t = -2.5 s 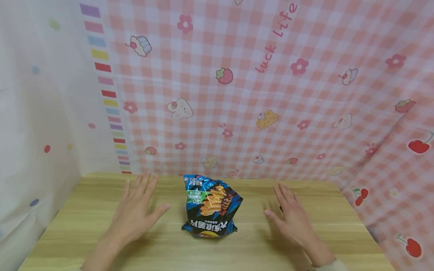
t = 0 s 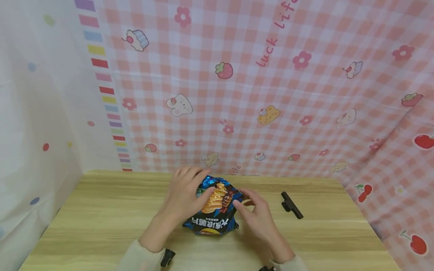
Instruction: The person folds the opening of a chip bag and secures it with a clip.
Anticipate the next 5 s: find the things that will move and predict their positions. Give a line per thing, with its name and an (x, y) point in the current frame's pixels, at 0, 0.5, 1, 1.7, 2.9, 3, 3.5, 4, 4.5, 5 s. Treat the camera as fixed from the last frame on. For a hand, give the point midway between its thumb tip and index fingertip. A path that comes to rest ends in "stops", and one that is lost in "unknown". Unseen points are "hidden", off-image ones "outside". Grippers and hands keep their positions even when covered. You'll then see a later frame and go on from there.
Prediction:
left hand: (212, 177) (213, 179) (214, 180) (217, 182) (211, 186) stops

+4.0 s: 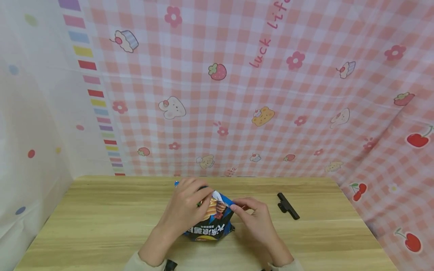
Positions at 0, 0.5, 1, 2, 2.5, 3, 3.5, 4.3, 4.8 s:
right hand: (229, 201) (228, 203) (230, 203) (230, 202) (231, 201) (252, 197) (265, 194) (277, 198) (277, 203)

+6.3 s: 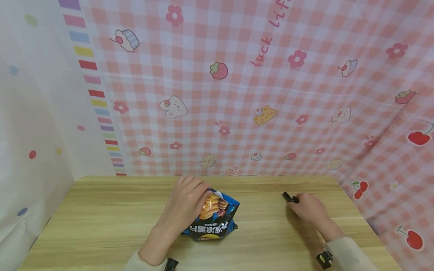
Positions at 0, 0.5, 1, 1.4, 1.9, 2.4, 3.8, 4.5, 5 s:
black bag clip: (292, 199) (285, 195) (276, 193) (267, 190) (254, 194) (243, 195) (225, 194) (223, 193) (223, 191)
right hand: (287, 203) (281, 198) (272, 192) (266, 192) (255, 194) (246, 195) (230, 194) (227, 192) (230, 184)

